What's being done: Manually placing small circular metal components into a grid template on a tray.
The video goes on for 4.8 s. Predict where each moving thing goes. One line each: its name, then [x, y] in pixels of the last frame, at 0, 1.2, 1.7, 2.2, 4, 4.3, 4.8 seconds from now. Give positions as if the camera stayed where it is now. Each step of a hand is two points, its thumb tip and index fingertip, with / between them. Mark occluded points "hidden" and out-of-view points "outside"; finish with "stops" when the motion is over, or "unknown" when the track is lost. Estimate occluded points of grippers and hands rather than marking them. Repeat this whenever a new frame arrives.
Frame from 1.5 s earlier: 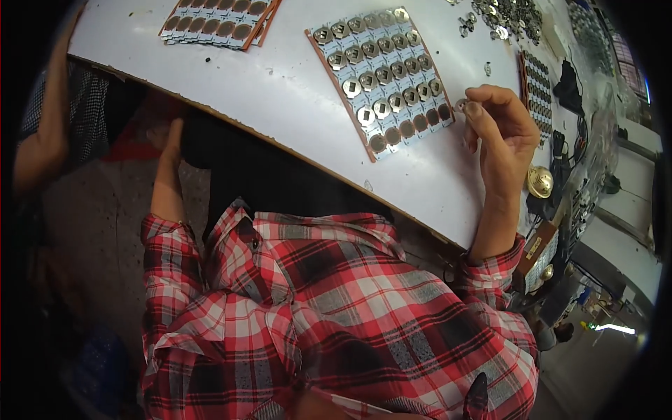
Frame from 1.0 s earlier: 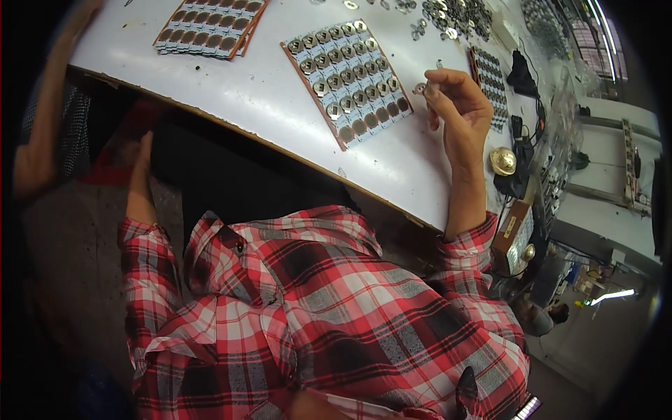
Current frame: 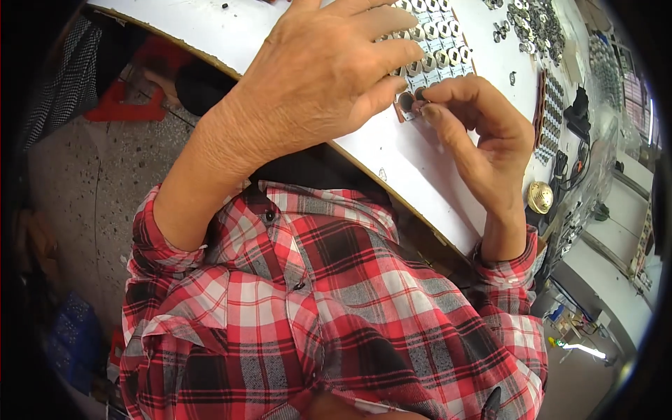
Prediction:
light blue circuit board filled with metal clips: [425, 50] [419, 44] [419, 42] [415, 40] [414, 46] [412, 41] [406, 37]
small round metal clip: [418, 107] [391, 125] [421, 100] [399, 96] [394, 115] stops
small round metal clip: hidden hidden hidden hidden [437, 105] [422, 95] [430, 85]
left hand: [396, 59]/[416, 28] [394, 77]/[407, 38] [390, 76]/[407, 37] [394, 60]/[416, 26] [401, 65]/[422, 38] [410, 61]/[426, 22] [391, 57]/[408, 26]
right hand: [431, 113]/[429, 98] [405, 142]/[402, 120] [436, 96]/[429, 85] [420, 112]/[413, 99] [454, 107]/[447, 94] [439, 99]/[432, 85] [449, 97]/[444, 80]

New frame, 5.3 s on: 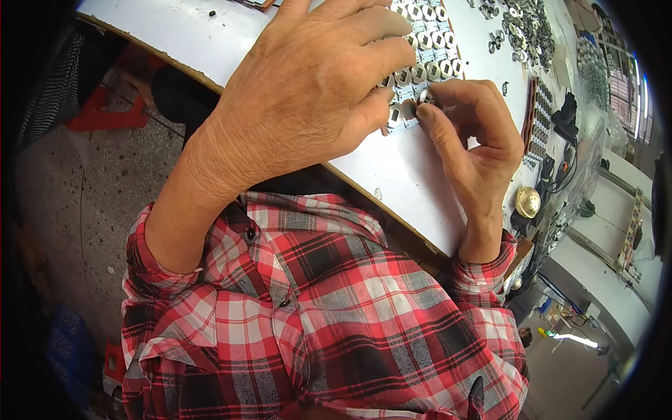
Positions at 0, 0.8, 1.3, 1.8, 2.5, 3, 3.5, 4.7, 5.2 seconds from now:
light blue circuit board filled with metal clips: [410, 55] [407, 65] [407, 67] [405, 65] [404, 64] [393, 65] [402, 60] [406, 58] [400, 65]
small round metal clip: [425, 100] [404, 124] [410, 131] [405, 122] [408, 132] [408, 126] stops
small round metal clip: hidden hidden hidden hidden [510, 91] [499, 83] [433, 110] [422, 112] [421, 118]
left hand: [381, 80]/[394, 43] [384, 87]/[400, 58] [392, 106]/[401, 70] [394, 107]/[403, 70] [374, 106]/[411, 79] [360, 105]/[389, 77] [369, 104]/[403, 74] [396, 132]/[399, 65] [395, 116]/[407, 66]
right hand: [427, 108]/[434, 90] [428, 129]/[417, 118] [424, 126]/[417, 105] [416, 122]/[418, 96] [415, 128]/[414, 106] [505, 90]/[504, 77] [446, 105]/[435, 81] [432, 119]/[426, 107] [422, 136]/[423, 107]

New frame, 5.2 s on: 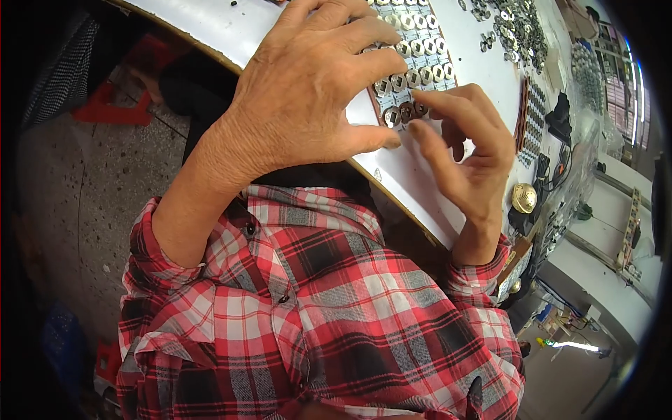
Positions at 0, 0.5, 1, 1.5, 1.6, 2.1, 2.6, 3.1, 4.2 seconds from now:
light blue circuit board filled with metal clips: [402, 57] [400, 53] [406, 50] [406, 50] [406, 50] [406, 50] [406, 50] [406, 50] [389, 51]
small round metal clip: [406, 111] [426, 106] [445, 100] [464, 96] [456, 118] [457, 100] [440, 122] [430, 104] [396, 104]
left hand: [397, 101]/[409, 53] [390, 127]/[420, 79] outside [443, 122]/[450, 119] [430, 128]/[436, 124] [427, 110]/[430, 111] [406, 127]/[413, 127] [394, 74]/[419, 34] [368, 121]/[399, 55]
right hand: [422, 124]/[423, 97] [430, 121]/[436, 112] [423, 116]/[426, 99] [473, 114]/[458, 103] [458, 124]/[445, 115] [463, 97]/[444, 87] [448, 119]/[440, 99] [439, 109]/[440, 95] [472, 79]/[474, 62]

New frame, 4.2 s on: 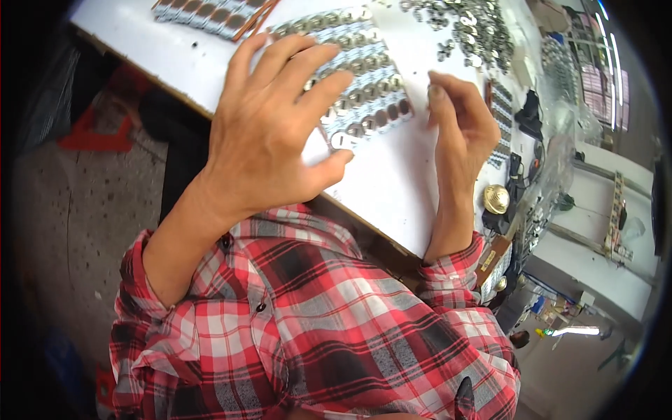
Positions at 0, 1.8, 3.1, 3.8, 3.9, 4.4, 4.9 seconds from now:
small round metal clip: hidden [426, 100] [380, 118] stops
small round metal clip: hidden hidden hidden [458, 180] [452, 177] [406, 125] [396, 181]
left hand: [328, 147]/[351, 80] [328, 147]/[339, 76] [342, 126]/[369, 74] [345, 126]/[369, 73] [342, 125]/[366, 71] [352, 130]/[372, 74] [386, 123]/[403, 69]
right hand: [431, 92]/[433, 75] [436, 100]/[430, 83] [439, 128]/[440, 108] [472, 179]/[471, 176] [463, 177]/[465, 177] [420, 122]/[417, 121] [432, 124]/[424, 115]

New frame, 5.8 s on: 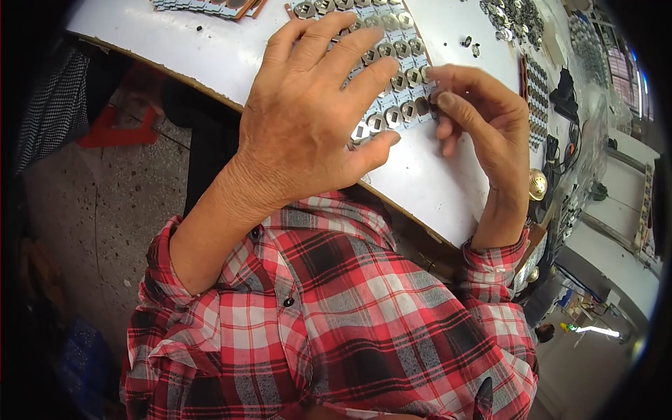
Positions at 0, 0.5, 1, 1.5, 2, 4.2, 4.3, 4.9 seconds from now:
small round metal clip: [435, 99] [425, 105] [419, 105] [421, 105] [417, 109] [417, 102] stops
right hand: [442, 95]/[433, 81] [432, 106]/[428, 92] [429, 114]/[423, 102] [429, 114]/[422, 100] [425, 119]/[420, 101] [447, 92]/[444, 73] [444, 94]/[441, 76] [437, 99]/[436, 89]

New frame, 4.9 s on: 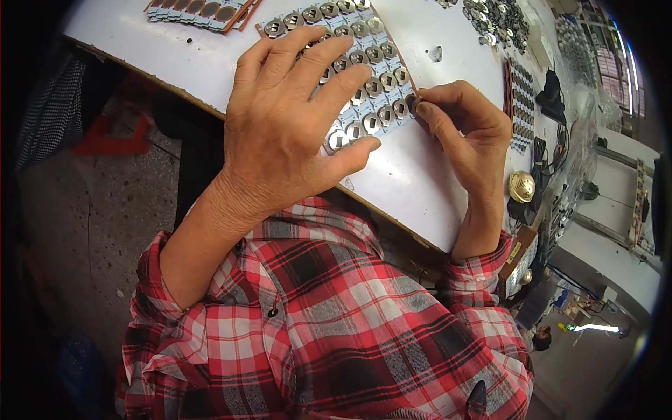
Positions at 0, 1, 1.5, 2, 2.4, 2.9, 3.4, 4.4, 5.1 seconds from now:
light blue circuit board filled with metal clips: [340, 71] [342, 77] [341, 78] [338, 72] [349, 74] [428, 48] [529, 118] [529, 110] [529, 110]
light blue circuit board with bare round pads: [200, 9] [200, 9] [200, 9] [200, 9] [200, 9] [200, 9] [200, 9] outside [372, 98]
left hand: [351, 135]/[364, 72] [351, 134]/[363, 71] [350, 136]/[361, 72] [352, 134]/[363, 71] [361, 150]/[367, 30] [382, 94]/outside [511, 141]/[534, 89] [244, 0]/outside [394, 186]/[340, 82]
right hand: [422, 106]/[421, 96] [414, 115]/[416, 91] [416, 116]/[419, 92] [427, 96]/[426, 86] [439, 72]/[441, 48] [411, 185]/[421, 168] [389, 203]/[404, 191] [418, 190]/[418, 183] [444, 72]/[444, 66]

